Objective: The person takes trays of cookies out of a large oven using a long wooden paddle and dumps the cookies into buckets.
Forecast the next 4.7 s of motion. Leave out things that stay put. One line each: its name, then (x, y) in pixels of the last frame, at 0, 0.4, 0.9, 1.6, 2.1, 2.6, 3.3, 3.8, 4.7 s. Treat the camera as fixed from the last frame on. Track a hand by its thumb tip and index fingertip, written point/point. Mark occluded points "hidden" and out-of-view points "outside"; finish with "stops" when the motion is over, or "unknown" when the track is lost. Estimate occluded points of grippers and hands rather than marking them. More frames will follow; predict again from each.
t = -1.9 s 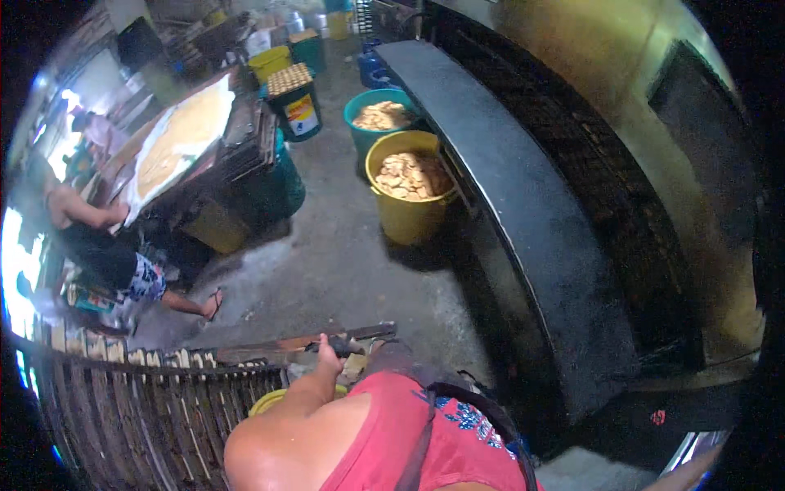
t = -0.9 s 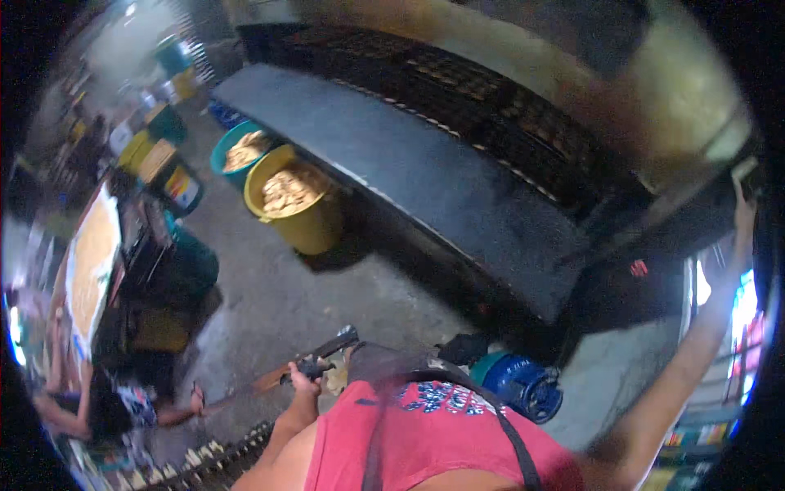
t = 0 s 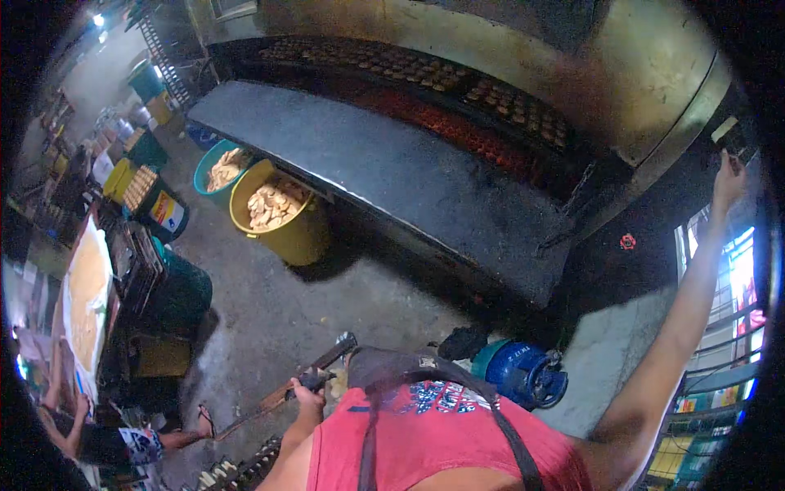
long wooden paddle: (285, 390) (284, 390) (281, 388) (248, 317) (271, 109) (303, 68) (283, 79) (270, 81) (253, 150)
dark cloth pot holder: (314, 379) (318, 380) (316, 378) (286, 336) (226, 248) (193, 225) (198, 177) (193, 166) (224, 139)
metal tray of cookies: hidden hidden hidden hidden (316, 56) (316, 56) (316, 56) (299, 58) (262, 101)
left hand: (293, 376)/(307, 370) (295, 375)/(310, 371) (292, 374)/(307, 371) (261, 316)/(274, 318) (216, 235)/(228, 239) (184, 218)/(193, 222) (194, 172)/(198, 175) (186, 154)/(199, 158) (215, 131)/(225, 133)
right hand: (724, 156)/(729, 162) (730, 167)/(729, 167) (733, 171)/(729, 172) (488, 205)/(489, 186) (302, 161)/(306, 133) (318, 77)/(320, 68) (276, 92)/(284, 87) (263, 104)/(272, 97) (249, 213)/(253, 193)

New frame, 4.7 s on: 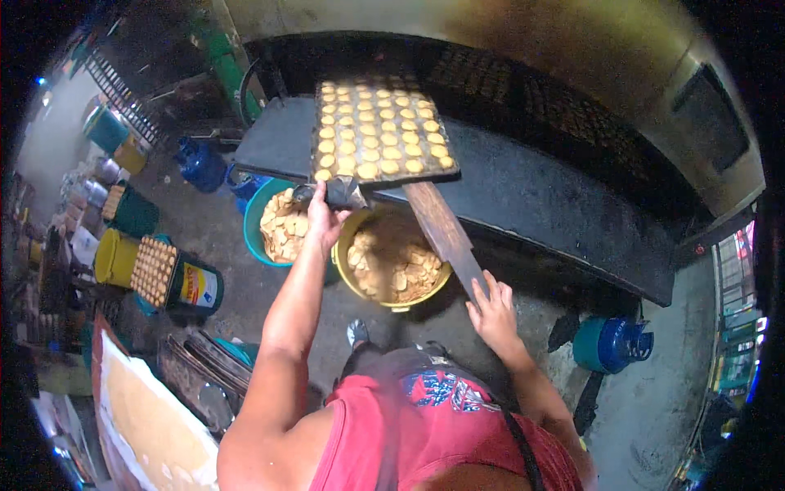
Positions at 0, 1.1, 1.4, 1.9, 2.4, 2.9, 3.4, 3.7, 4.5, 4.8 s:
long wooden paddle: (432, 215) (269, 243) (228, 250) (180, 239) (236, 246) (438, 346) (552, 307) (555, 289) (570, 234) (576, 266)
dark cloth pot holder: (341, 194) (217, 346) (191, 329) (163, 301) (174, 302) (273, 349) (302, 309) (282, 327) (309, 386) (386, 368)
metal tray of cookies: (380, 129) (177, 267) (155, 272) (131, 252) (149, 255) (159, 278) stops
metal tray of cookies: (472, 74) (472, 74) (472, 74) (472, 74) (472, 74) (472, 74) (472, 74) (472, 74) (472, 74) (554, 153)
left hand: (321, 183)/(337, 183) (215, 341)/(218, 336) (188, 324)/(189, 322) (160, 299)/(161, 297) (181, 295)/(177, 296) (264, 328)/(266, 325) (300, 302)/(302, 301) (286, 317)/(293, 317) (293, 374)/(310, 365) (365, 344)/(391, 344)
right hand: (470, 305)/(475, 281) (317, 274)/(313, 247) (271, 264)/(267, 243) (206, 246)/(211, 230) (271, 290)/(280, 268) (431, 443)/(457, 433) (518, 382)/(552, 365) (533, 369)/(564, 348) (558, 260)/(565, 252) (562, 321)/(570, 309)

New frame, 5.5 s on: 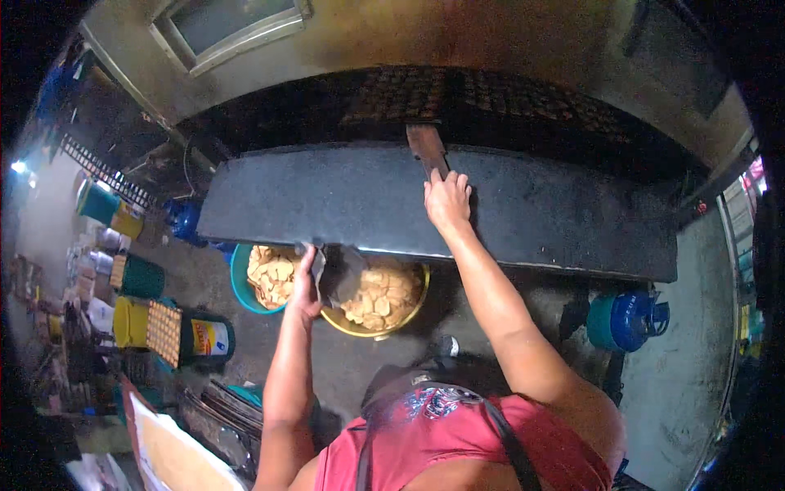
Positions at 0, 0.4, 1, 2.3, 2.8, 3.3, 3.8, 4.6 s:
long wooden paddle: (423, 139) (433, 162) (472, 221) (528, 293) (551, 308) (539, 280) (500, 147) (575, 250)
dark cloth pot holder: (339, 274) (319, 151) (319, 200) (420, 370) (333, 324) (378, 335) (381, 145) (439, 150)
metal tray of cookies: (396, 96) (391, 107) (411, 138) (475, 243) (475, 260) (464, 275) (399, 118) (444, 90)
left hand: (310, 243)/(334, 247) (310, 133)/(321, 141) (324, 184)/(318, 194) (409, 344)/(418, 341) (306, 304)/(326, 299) (361, 319)/(366, 311) (367, 136)/(374, 140) (411, 136)/(419, 136)
right hand: (428, 186)/(437, 172) (448, 226)/(457, 207) (489, 298)/(495, 274) (569, 358)/(575, 332) (589, 357)/(596, 327) (579, 338)/(586, 305) (549, 204)/(552, 175) (641, 309)/(637, 279)

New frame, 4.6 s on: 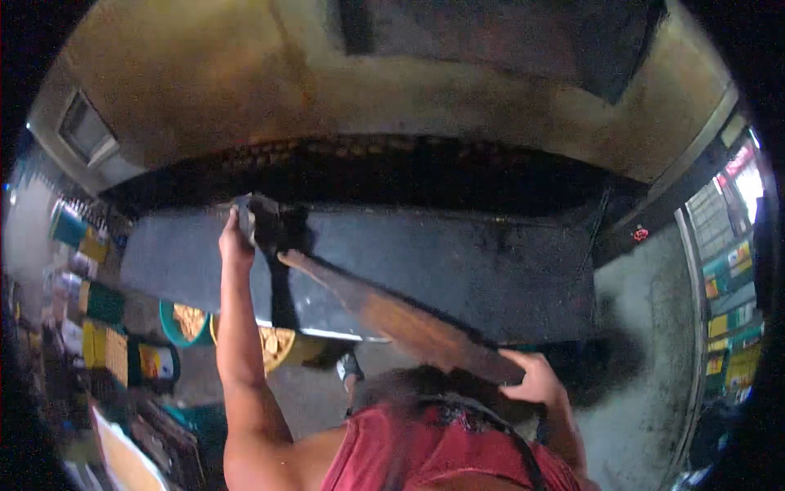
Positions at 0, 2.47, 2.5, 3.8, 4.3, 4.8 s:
long wooden paddle: (405, 322) outside outside (426, 486) stops
dark cloth pot holder: (258, 221) (453, 483) (453, 484) (456, 478) stops
left hand: (225, 215)/(238, 211) (447, 475)/(447, 475) (449, 476)/(448, 475) (453, 475)/(452, 477) (455, 473)/(452, 477) (454, 469)/(452, 475)

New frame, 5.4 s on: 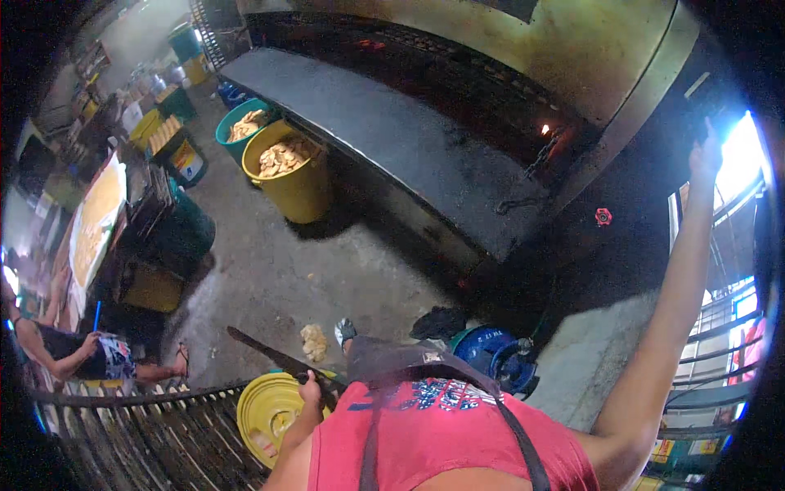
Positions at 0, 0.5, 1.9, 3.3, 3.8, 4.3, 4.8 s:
long wooden paddle: (282, 360) (274, 357) (304, 91) (331, 58) (317, 62) stops
dark cloth pot holder: (312, 379) (304, 378) (281, 127) (203, 151) (238, 109) (326, 53) (314, 52)
metal tray of cookies: hidden hidden (371, 43) (371, 43) (356, 36) (342, 36) (331, 35)
left hand: (309, 370)/(310, 379) (303, 366)/(301, 372) (286, 106)/(294, 118) (207, 139)/(213, 145) (237, 92)/(246, 101) (332, 38)/(337, 42) (311, 42)/(313, 48)
right hand: (699, 135)/(705, 116) (691, 112)/(707, 104) (306, 143)/(316, 115) (321, 66)/(332, 65) (301, 87)/(314, 82) (297, 94)/(309, 86) (293, 100)/(305, 89)

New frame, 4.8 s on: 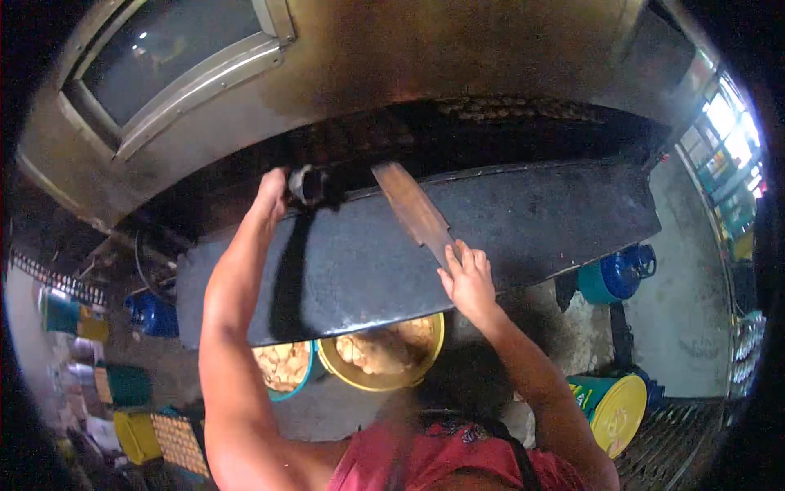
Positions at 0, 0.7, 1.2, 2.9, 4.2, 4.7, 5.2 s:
long wooden paddle: (411, 206) (484, 311) (511, 315) (414, 295) (594, 190) (561, 186) (521, 156)
dark cloth pot holder: (308, 185) (431, 365) (370, 414) (319, 428) (533, 359) (495, 342) (461, 372)
metal tray of cookies: (356, 137) (381, 264) (408, 297) (259, 151) stops
left hand: (287, 174)/(294, 180) (425, 362)/(416, 359) (351, 413)/(362, 397) (298, 419)/(299, 403) (512, 352)/(513, 345) (475, 336)/(475, 330) (435, 363)/(445, 350)
right hand: (444, 275)/(450, 249) (535, 355)/(532, 329) (557, 353)/(557, 320) (530, 303)/(503, 265) (624, 235)/(618, 213) (583, 235)/(585, 212) (531, 187)/(532, 172)

